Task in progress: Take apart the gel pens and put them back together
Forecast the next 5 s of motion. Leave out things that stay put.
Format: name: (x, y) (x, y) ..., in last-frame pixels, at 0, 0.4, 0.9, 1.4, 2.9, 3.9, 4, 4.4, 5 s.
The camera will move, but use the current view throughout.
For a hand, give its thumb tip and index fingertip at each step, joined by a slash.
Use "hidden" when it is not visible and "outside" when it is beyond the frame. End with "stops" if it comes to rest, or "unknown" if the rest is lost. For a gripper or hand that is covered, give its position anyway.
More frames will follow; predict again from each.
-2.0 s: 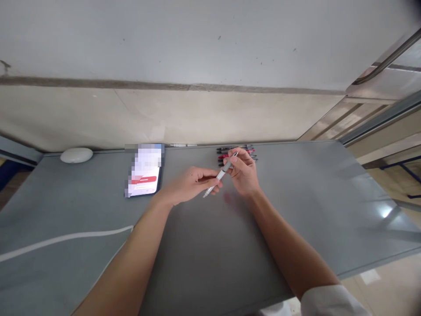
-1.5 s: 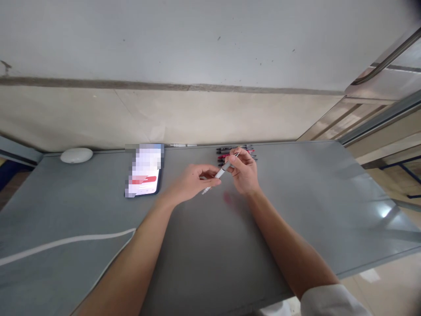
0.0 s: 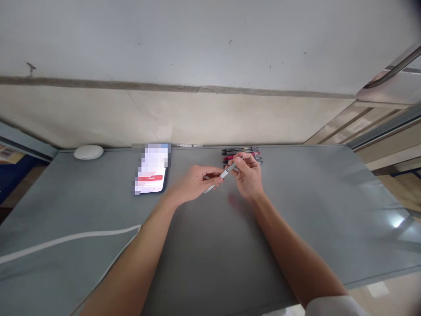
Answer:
white gel pen: (224, 174) (230, 184) (226, 174) (227, 177) (214, 168) (234, 171) (234, 171) stops
left hand: (224, 179)/(225, 182) (230, 186)/(232, 197) (225, 179)/(227, 183) (226, 181)/(225, 189) (206, 170)/(205, 171) (213, 184)/(209, 166) (213, 185)/(209, 165) unknown
right hand: (236, 159)/(239, 157) (245, 165)/(246, 165) (240, 159)/(242, 157) (239, 161)/(242, 160) (235, 170)/(233, 167) (268, 164)/(255, 174) (265, 163)/(254, 173) (265, 161)/(252, 171) (262, 161)/(251, 173)

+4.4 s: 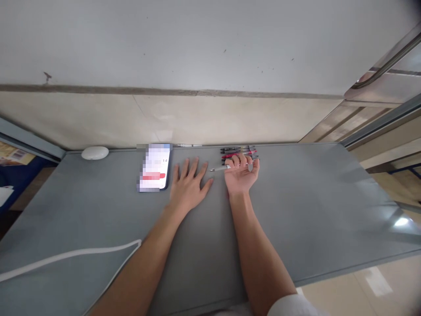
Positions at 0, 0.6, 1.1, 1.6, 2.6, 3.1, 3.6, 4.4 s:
white gel pen: (230, 167) (228, 167) (229, 167) (228, 167) (225, 168) (226, 169) (226, 174) (222, 182)
right hand: (260, 158)/(248, 167) (257, 158)/(247, 169) (261, 158)/(248, 168) (254, 159)/(248, 170) (252, 158)/(246, 170) (260, 158)/(246, 169) (256, 159)/(242, 168) (230, 178)/(220, 177)

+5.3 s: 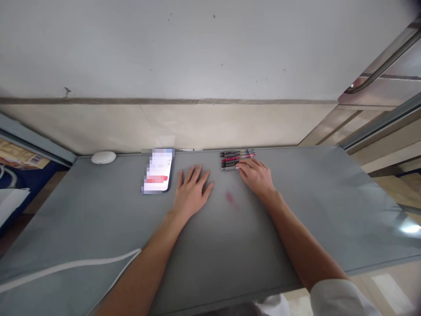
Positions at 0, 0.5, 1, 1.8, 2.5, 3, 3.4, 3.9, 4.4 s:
white gel pen: (236, 168) (243, 169) (243, 169) (243, 169) (236, 167) (238, 174) (223, 184) hidden hidden
bunch of black and red pens: (237, 156) (237, 156) (237, 156) (237, 156) (233, 159) (236, 163) (233, 174) (224, 171) (223, 166)
black gel pen with clear barrel: (237, 164) (237, 164) (237, 164) (237, 164) (235, 164) (237, 170) (227, 181) hidden hidden
left hand: (212, 185)/(209, 171) (211, 185)/(209, 172) (207, 193)/(208, 178) (210, 190)/(211, 177) (232, 170)/(230, 159) (221, 166)/(226, 162) (222, 170)/(223, 163) (226, 176)/(222, 163) (225, 177)/(223, 163)
right hand: (243, 167)/(237, 167) (239, 173)/(233, 170) (219, 199)/(217, 182) (226, 189)/(221, 177) (236, 160)/(231, 152) (235, 163)/(231, 162) (241, 164)/(229, 162) (236, 174)/(225, 168) (232, 169)/(224, 164)

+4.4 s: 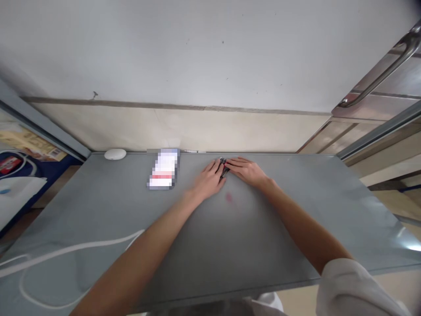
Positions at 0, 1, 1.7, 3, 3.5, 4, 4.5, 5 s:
bunch of black and red pens: (224, 167) (209, 163) (202, 163) stops
black gel pen with clear barrel: hidden hidden (204, 170) (207, 171) (210, 178) (213, 186) stops
left hand: (225, 178)/(224, 164) (209, 171)/(212, 160) (208, 175)/(212, 164) (208, 175)/(211, 173) (211, 180)/(214, 179) (219, 182)/(217, 191) (216, 180)/(216, 187) (219, 182)/(220, 183)
right hand: (232, 170)/(225, 165) (220, 171)/(213, 167) (223, 185)/(218, 175) (223, 193)/(218, 184) (231, 176)/(227, 173) (229, 165)/(230, 163) (228, 164)/(227, 164) (227, 165)/(231, 166)

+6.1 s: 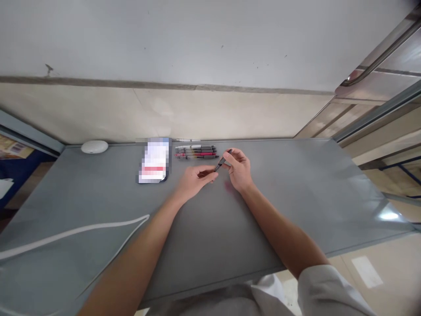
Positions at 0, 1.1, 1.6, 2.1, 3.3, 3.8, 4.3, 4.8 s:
left hand: (218, 175)/(218, 174) (215, 176)/(217, 177) (216, 177)/(216, 180) (216, 177)/(215, 177) (215, 177)/(214, 184) (216, 176)/(214, 173) (216, 176)/(215, 174) (215, 177)/(219, 177)

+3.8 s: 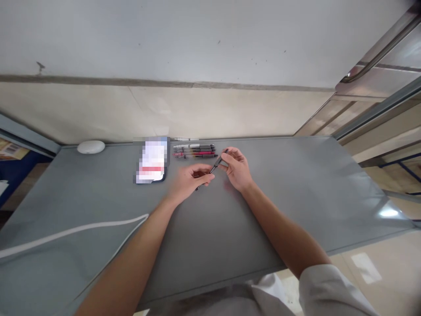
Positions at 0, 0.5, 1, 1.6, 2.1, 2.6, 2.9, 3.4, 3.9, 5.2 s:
black gel pen with clear barrel: (207, 176) (207, 176) (207, 181) (203, 179) (199, 177) (201, 175) (204, 173) (209, 180) (209, 184) (200, 168)
black pen top section: (220, 159) (220, 159) (221, 157) (223, 148) (215, 156) stops
left hand: (215, 175)/(213, 171) (215, 175)/(214, 173) (214, 176)/(218, 176) (207, 173)/(211, 170) (202, 171)/(206, 167) (206, 169)/(208, 165) (211, 169)/(213, 167) (216, 177)/(217, 177) (216, 178)/(218, 184) (199, 166)/(199, 157)
right hand: (224, 155)/(228, 153) (223, 156)/(226, 153) (225, 155)/(226, 148) (224, 146)/(224, 141) (217, 158)/(211, 160) (222, 156)/(215, 156) (220, 157)/(220, 153) (224, 160)/(226, 158) (228, 160)/(234, 156) (229, 161)/(227, 156)

